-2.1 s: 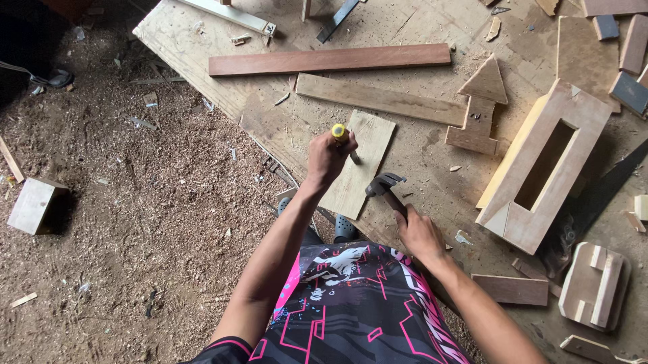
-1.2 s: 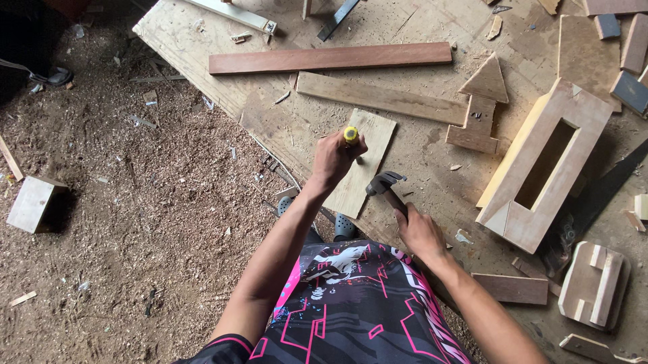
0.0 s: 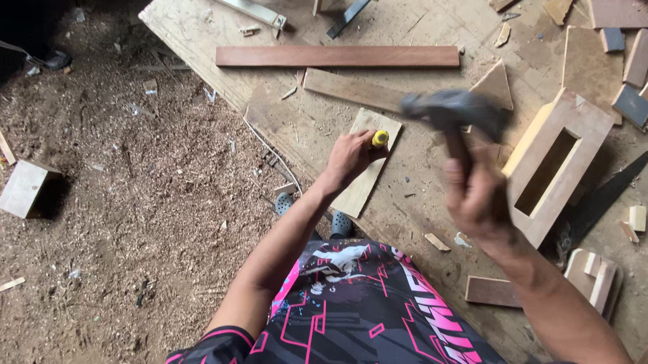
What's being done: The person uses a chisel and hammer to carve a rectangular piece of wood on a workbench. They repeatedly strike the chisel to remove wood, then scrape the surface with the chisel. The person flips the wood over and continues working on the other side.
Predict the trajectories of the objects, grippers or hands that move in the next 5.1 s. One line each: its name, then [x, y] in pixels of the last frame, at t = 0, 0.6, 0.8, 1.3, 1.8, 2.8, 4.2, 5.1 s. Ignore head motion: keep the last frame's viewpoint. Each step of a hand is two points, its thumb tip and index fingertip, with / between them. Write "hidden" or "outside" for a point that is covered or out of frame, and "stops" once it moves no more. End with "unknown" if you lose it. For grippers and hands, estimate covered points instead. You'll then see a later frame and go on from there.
yellow-handled chisel: [378, 143] [372, 144] [331, 140] [296, 167] [318, 164] [326, 153] [351, 119] [377, 120]
claw hammer: [459, 150] [438, 176] [428, 186] [393, 214] [392, 215] [387, 220] [384, 228] [439, 148]
left hand: [390, 153]/[377, 142] [384, 155]/[373, 145] [336, 131]/[337, 132] [284, 161]/[289, 161] [313, 156]/[318, 154] [333, 142]/[336, 148] [365, 120]/[354, 119] [384, 136]/[380, 111]
right hand: [443, 159]/[452, 145] [435, 186]/[446, 182] [424, 191]/[429, 198] [395, 222]/[405, 217] [395, 223]/[404, 217] [388, 226]/[396, 225] [382, 234]/[396, 239] [427, 159]/[432, 177]

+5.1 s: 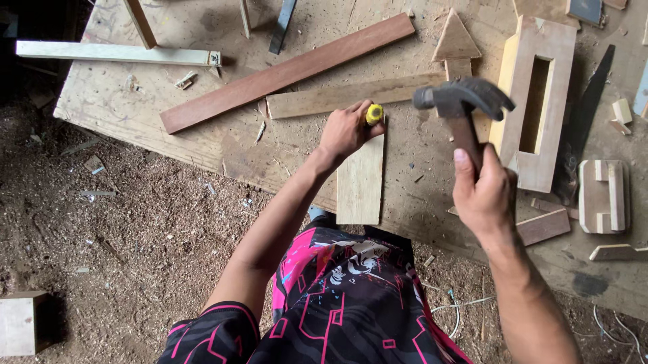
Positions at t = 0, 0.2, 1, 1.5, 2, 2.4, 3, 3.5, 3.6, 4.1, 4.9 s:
yellow-handled chisel: [373, 116] [374, 115] [377, 114] [350, 100] [345, 105] [358, 105] [379, 98] [379, 98] [380, 98] [354, 80] [356, 95]
claw hammer: [466, 136] [455, 116] [493, 106] [404, 165] [389, 176] [393, 171] [434, 111] [448, 101] [488, 88] [400, 167] [381, 183]
left hand: [387, 131]/[371, 105] [387, 130]/[372, 107] [387, 129]/[372, 109] [357, 93]/[355, 99] [356, 99]/[347, 107] [373, 109]/[361, 97] [391, 111]/[376, 82] [390, 112]/[379, 87] [389, 114]/[377, 91] [363, 77]/[358, 78] [372, 101]/[358, 93]
right hand: [461, 154]/[466, 165] [445, 130]/[449, 136] [471, 129]/[473, 130] [404, 177]/[408, 185] [391, 189]/[397, 186] [396, 183]/[399, 185] [437, 131]/[443, 134] [448, 119]/[451, 126] [469, 116]/[466, 121] [402, 183]/[403, 190] [385, 196]/[390, 194]

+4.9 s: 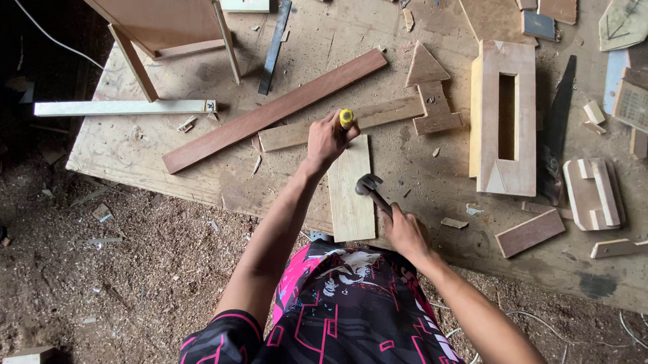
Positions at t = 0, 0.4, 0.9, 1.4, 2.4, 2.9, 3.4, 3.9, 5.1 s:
yellow-handled chisel: [346, 122] [348, 124] [342, 123] [351, 118] [328, 117] [328, 161] [345, 178] [352, 174] [293, 186]
claw hammer: [381, 202] [381, 203] [380, 203] [408, 158] [410, 147] [394, 212] stops
left hand: [360, 125]/[348, 121] [362, 127]/[350, 121] [355, 123]/[345, 120] [364, 128]/[350, 118] [331, 112]/[331, 111] [332, 149]/[332, 155] [355, 171]/[348, 174] [364, 169]/[355, 173] [267, 178]/[276, 182]
right hand: [386, 214]/[390, 213] [386, 215]/[391, 214] [386, 215]/[391, 214] [409, 173]/[410, 184] [405, 159]/[407, 165] [394, 222]/[400, 222] stops

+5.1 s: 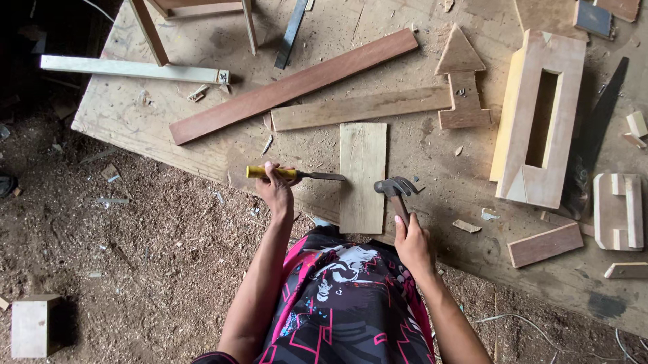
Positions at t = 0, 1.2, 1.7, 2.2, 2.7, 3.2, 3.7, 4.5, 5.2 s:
yellow-handled chisel: [294, 174] [318, 179] [318, 180] [321, 179] [325, 160] [331, 154] [353, 133] [385, 130] [317, 157]
claw hammer: [400, 207] [402, 208] [401, 208] [401, 210] [399, 210] [400, 210] [426, 164] [474, 136] [403, 201]
left hand: [266, 165]/[275, 168] [309, 166]/[314, 169] [309, 167]/[314, 170] [317, 170]/[319, 170] [325, 153]/[327, 152] [333, 146]/[333, 147] [365, 135]/[360, 131] [393, 141]/[384, 118] [304, 146]/[311, 148]
right hand: [397, 218]/[403, 220] [398, 217]/[406, 219] [398, 217]/[408, 217] [399, 218]/[406, 220] [396, 219]/[410, 214] [397, 219]/[410, 214] [424, 178]/[425, 191] [458, 152]/[461, 159] [402, 210]/[415, 203]

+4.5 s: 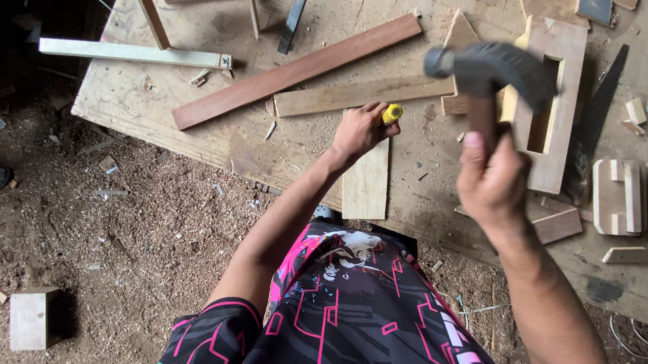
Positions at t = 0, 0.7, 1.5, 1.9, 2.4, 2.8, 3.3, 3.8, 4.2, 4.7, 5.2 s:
yellow-handled chisel: [390, 116] [320, 143] [345, 164] [356, 157] [371, 144] [343, 152] [332, 172] [337, 154] [345, 152] [348, 147] [344, 143]
claw hammer: [483, 116] [405, 189] [403, 187] [441, 156] [446, 155] [441, 161] [412, 175] [418, 170] stops
left hand: [398, 127]/[388, 104] [308, 132]/[315, 134] [355, 158]/[348, 159] [374, 159]/[362, 158] [383, 146]/[373, 145] [353, 147]/[347, 149] [340, 170]/[332, 164] [343, 156]/[332, 145] [352, 152]/[341, 146] [357, 148]/[342, 140] [352, 143]/[336, 138]
right hand: [467, 132]/[468, 140] [404, 198]/[417, 192] [405, 198]/[412, 196] [437, 171]/[438, 179] [443, 170]/[447, 177] [437, 178]/[443, 186] [415, 183]/[420, 187] [420, 179]/[425, 177] stops

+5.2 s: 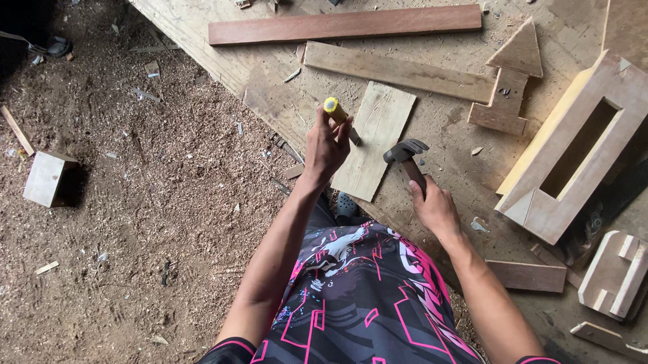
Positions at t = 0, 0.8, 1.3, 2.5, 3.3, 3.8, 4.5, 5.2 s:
yellow-handled chisel: [341, 118] [340, 121] [338, 128] [358, 126] [355, 130] [346, 127] [331, 136] [358, 132]
claw hammer: [414, 172] [415, 172] [412, 148] [419, 114] [420, 137] [415, 151] [420, 174] [421, 169]
left hand: [349, 120]/[335, 109] [349, 122]/[334, 113] [347, 129]/[333, 115] [366, 136]/[356, 117] [365, 136]/[356, 119] [358, 134]/[350, 119] [332, 132]/[322, 127] [370, 137]/[359, 128]
right hand: [412, 181]/[418, 184] [414, 182]/[420, 184] [412, 158]/[418, 164] [418, 137]/[437, 137] [418, 150]/[437, 148] [414, 159]/[428, 152] [421, 183]/[431, 185] [424, 181]/[430, 188]

